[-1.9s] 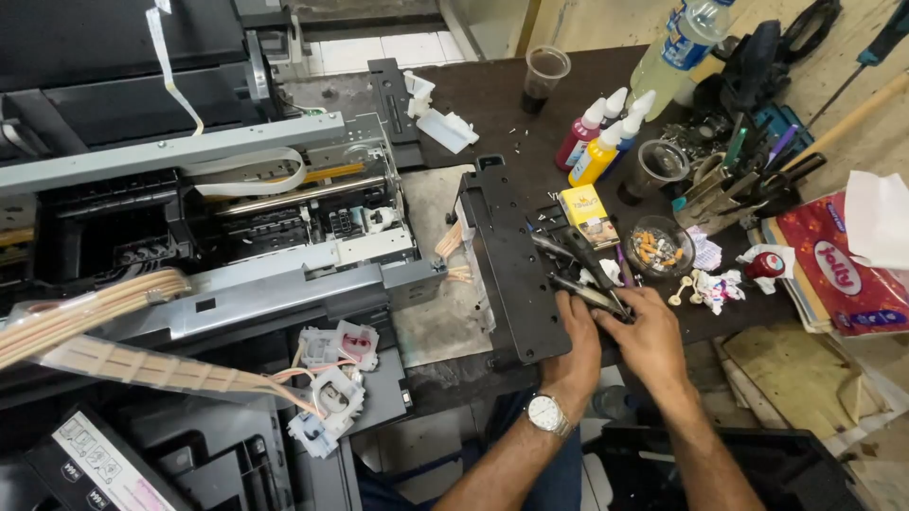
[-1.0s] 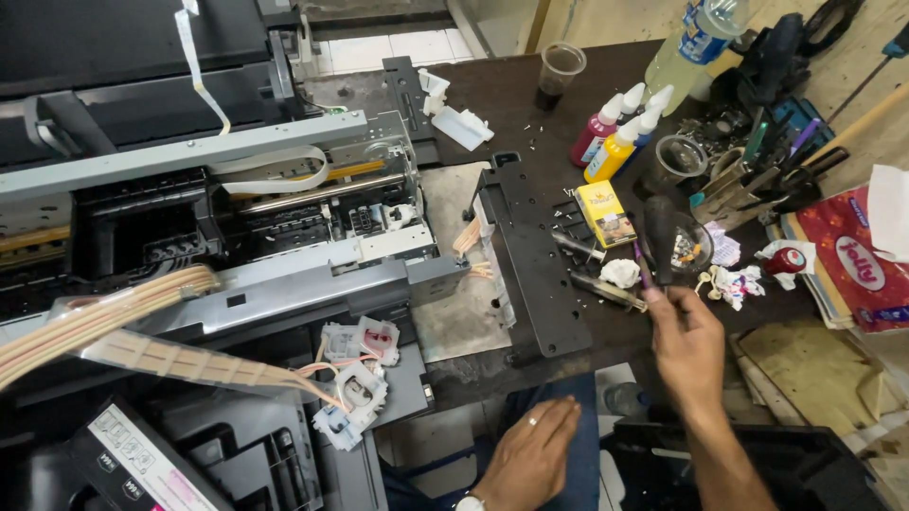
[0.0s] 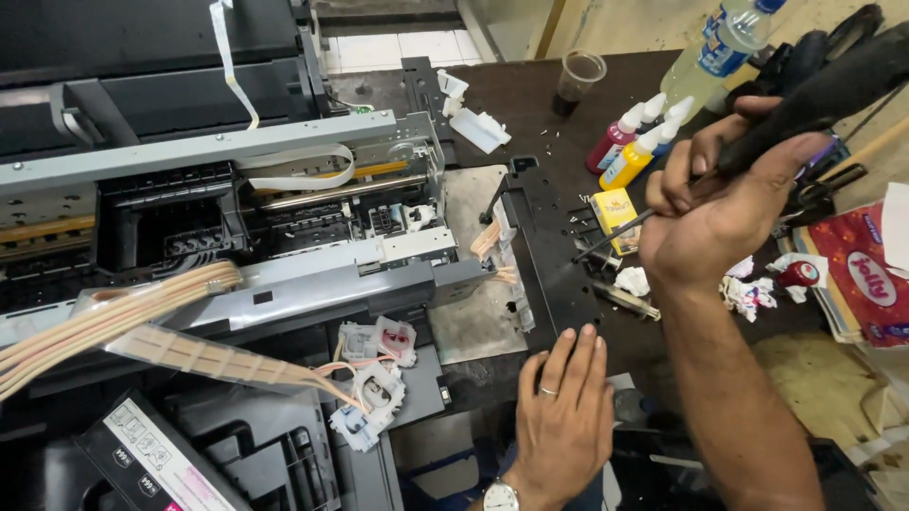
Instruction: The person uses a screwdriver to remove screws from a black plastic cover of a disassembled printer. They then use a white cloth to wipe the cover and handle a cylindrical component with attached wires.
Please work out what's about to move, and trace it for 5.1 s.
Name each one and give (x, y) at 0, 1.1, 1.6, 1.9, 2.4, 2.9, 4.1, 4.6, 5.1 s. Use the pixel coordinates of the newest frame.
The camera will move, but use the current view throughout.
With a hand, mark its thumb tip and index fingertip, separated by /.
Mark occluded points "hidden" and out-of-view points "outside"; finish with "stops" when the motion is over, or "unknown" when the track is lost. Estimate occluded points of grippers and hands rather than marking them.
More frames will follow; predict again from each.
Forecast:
black-handled screwdriver: (753, 146) (752, 169) (656, 265) (655, 267) (721, 259) (605, 359) (619, 316) (632, 312) (856, 266)
crumpled white tissue: (632, 281) (632, 281) (632, 281) (628, 282) (665, 269) (528, 362) hidden (507, 319) (506, 318)
left hand: (612, 387)/(604, 341) (646, 413)/(625, 349) (624, 480)/(623, 469) (606, 468)/(612, 463) (586, 472)/(589, 464) (528, 392)/(524, 371) (510, 334)/(504, 312) (510, 354)/(486, 306) (607, 373)/(584, 315)
right hand: (818, 152)/(738, 110) (687, 204)/(700, 198) (641, 279)/(649, 277) (628, 281)/(653, 268) (680, 273)/(691, 266) (567, 380)/(557, 344) (575, 346)/(583, 309) (604, 333)/(604, 310) outside/(902, 197)

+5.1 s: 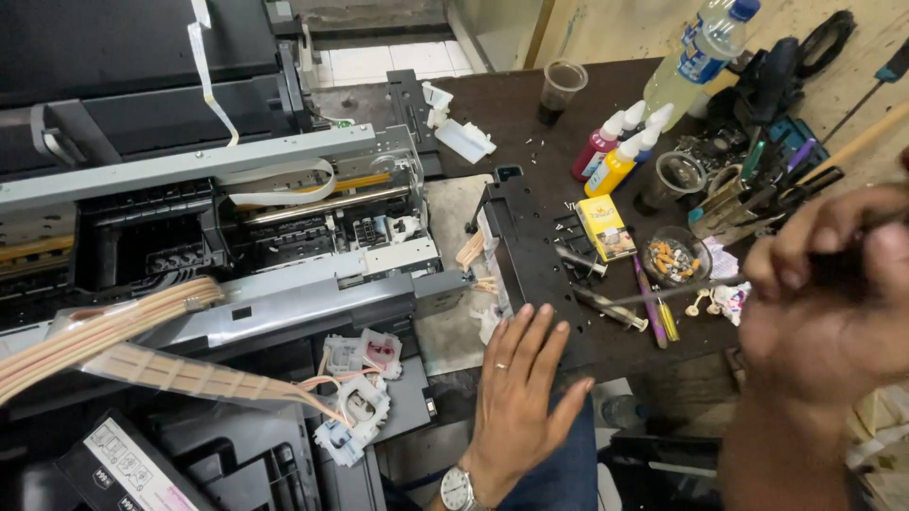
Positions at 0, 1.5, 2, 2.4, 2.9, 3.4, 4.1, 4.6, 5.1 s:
black-handled screwdriver: (824, 270) (712, 132) (666, 132) (652, 143) (662, 142) (662, 145) (734, 138) (752, 180) (754, 97)
left hand: (591, 380)/(566, 323) (561, 374)/(586, 345) (563, 374)/(587, 344) (564, 377)/(585, 345) (572, 372)/(587, 344) (566, 376)/(587, 344) (594, 381)/(582, 343) (548, 324)/(547, 294) (579, 337)/(578, 309)
right hand: (883, 237)/(865, 201) (753, 131)/(693, 123) (738, 142)/(635, 129) (615, 186)/(616, 166) (599, 192)/(611, 171) (606, 206)/(606, 156) (656, 207)/(661, 130) (656, 256)/(647, 177) (830, 99)/(734, 59)

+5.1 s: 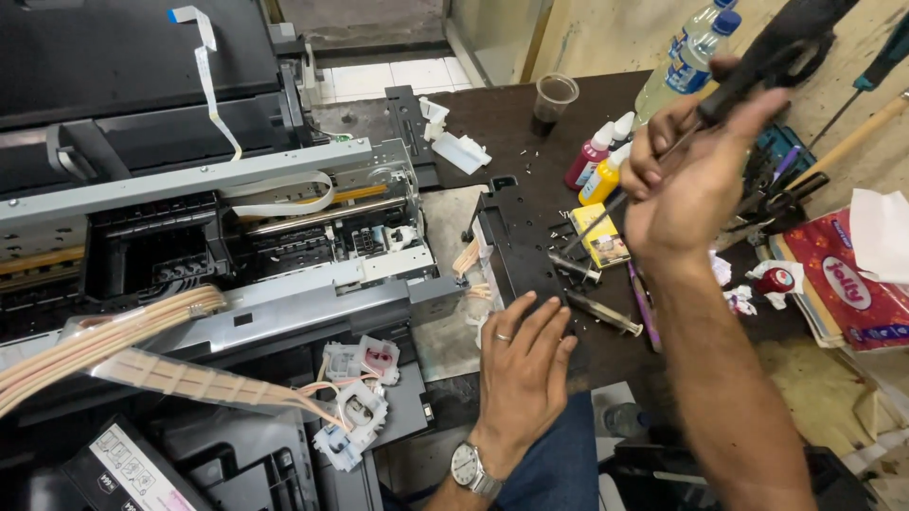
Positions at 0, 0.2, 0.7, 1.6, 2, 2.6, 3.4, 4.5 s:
black-handled screwdriver: (717, 106) (675, 121) (643, 114) (627, 118) (613, 122) (619, 121) (697, 119) (671, 273)
left hand: (568, 340)/(567, 312) (567, 342)/(567, 314) (564, 339)/(565, 312) (564, 339)/(566, 314) (562, 338)/(564, 313) (564, 340)/(566, 315) (548, 320)/(535, 285) (651, 449)/(653, 451)
right hand: (782, 107)/(700, 72) (708, 117)/(667, 93) (620, 129)/(619, 120) (646, 137)/(609, 117) (581, 149)/(580, 144) (585, 172)/(576, 137) (641, 179)/(626, 128) (661, 317)/(649, 320)

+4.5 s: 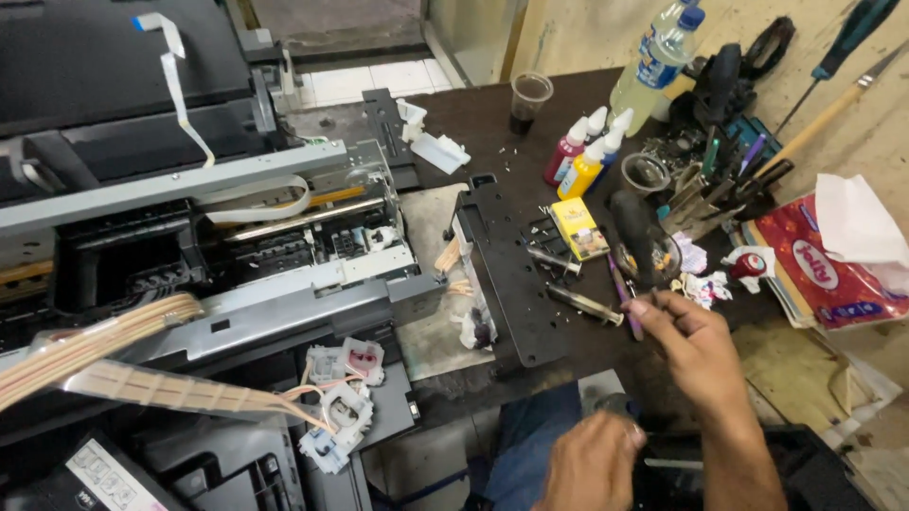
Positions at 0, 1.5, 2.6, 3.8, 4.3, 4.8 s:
black-handled screwdriver: (646, 263) (724, 110) (576, 100) (574, 78) (567, 93) (576, 92)
left hand: (633, 435)/(636, 437) (596, 402)/(560, 379) (561, 356)/(532, 313) stops
right hand: (638, 306)/(628, 310) (774, 82)/(747, 20) (606, 75)/(545, 68) (588, 80)/(559, 83) (538, 122)/(536, 98) (550, 134)/(540, 96)

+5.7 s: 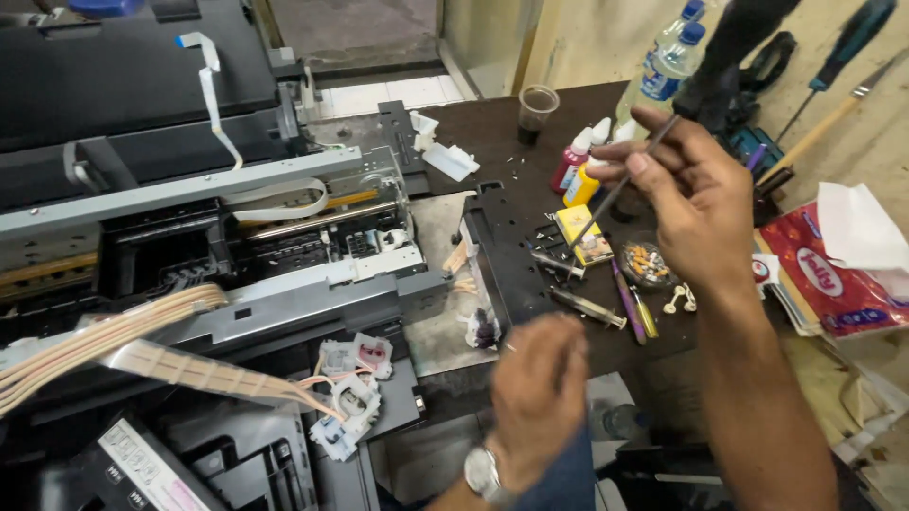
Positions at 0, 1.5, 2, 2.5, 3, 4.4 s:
black-handled screwdriver: (686, 105) (776, 178) (621, 44) (565, 66) (548, 79) (531, 64)
left hand: (576, 346)/(578, 332) (581, 330)/(612, 335) (576, 388)/(560, 359) (547, 357)/(539, 323) stops
right hand: (633, 155)/(630, 115) (721, 189)/(760, 141) (623, 37)/(597, 28) (564, 67)/(533, 55) (567, 54)/(534, 88) (555, 53)/(507, 72)

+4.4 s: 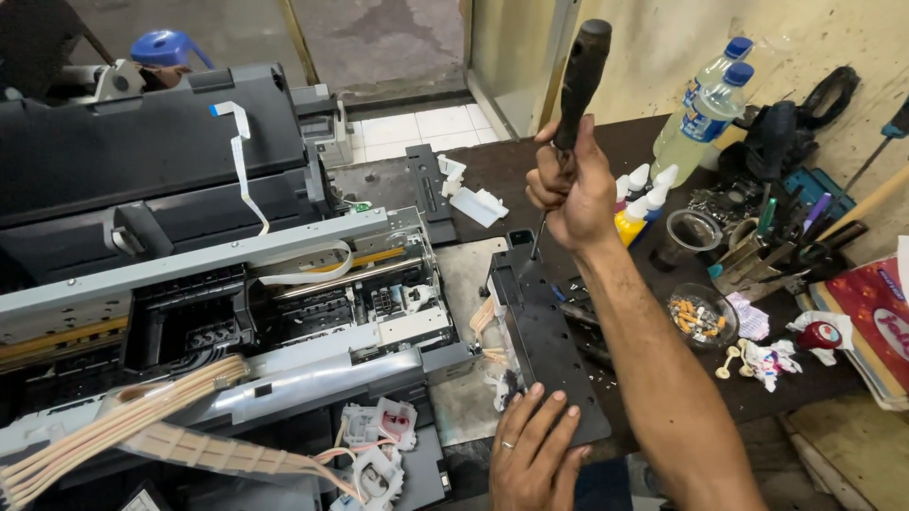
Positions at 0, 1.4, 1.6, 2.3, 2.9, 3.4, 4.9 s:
black-handled screwdriver: (567, 135) (596, 148) (654, 141) (822, 404) (831, 388) (765, 185) (546, 135)
left hand: (584, 442)/(576, 412) (589, 451)/(580, 410) (595, 457)/(581, 409) (672, 438)/(611, 378) (650, 415)/(638, 377) outside/(658, 494) (597, 446)/(572, 398)
right hand: (593, 125)/(540, 142) (571, 194)/(562, 148) (615, 190)/(611, 132) (722, 395)/(719, 381) (733, 387)/(734, 369) (850, 161)/(782, 127) (605, 85)/(518, 82)

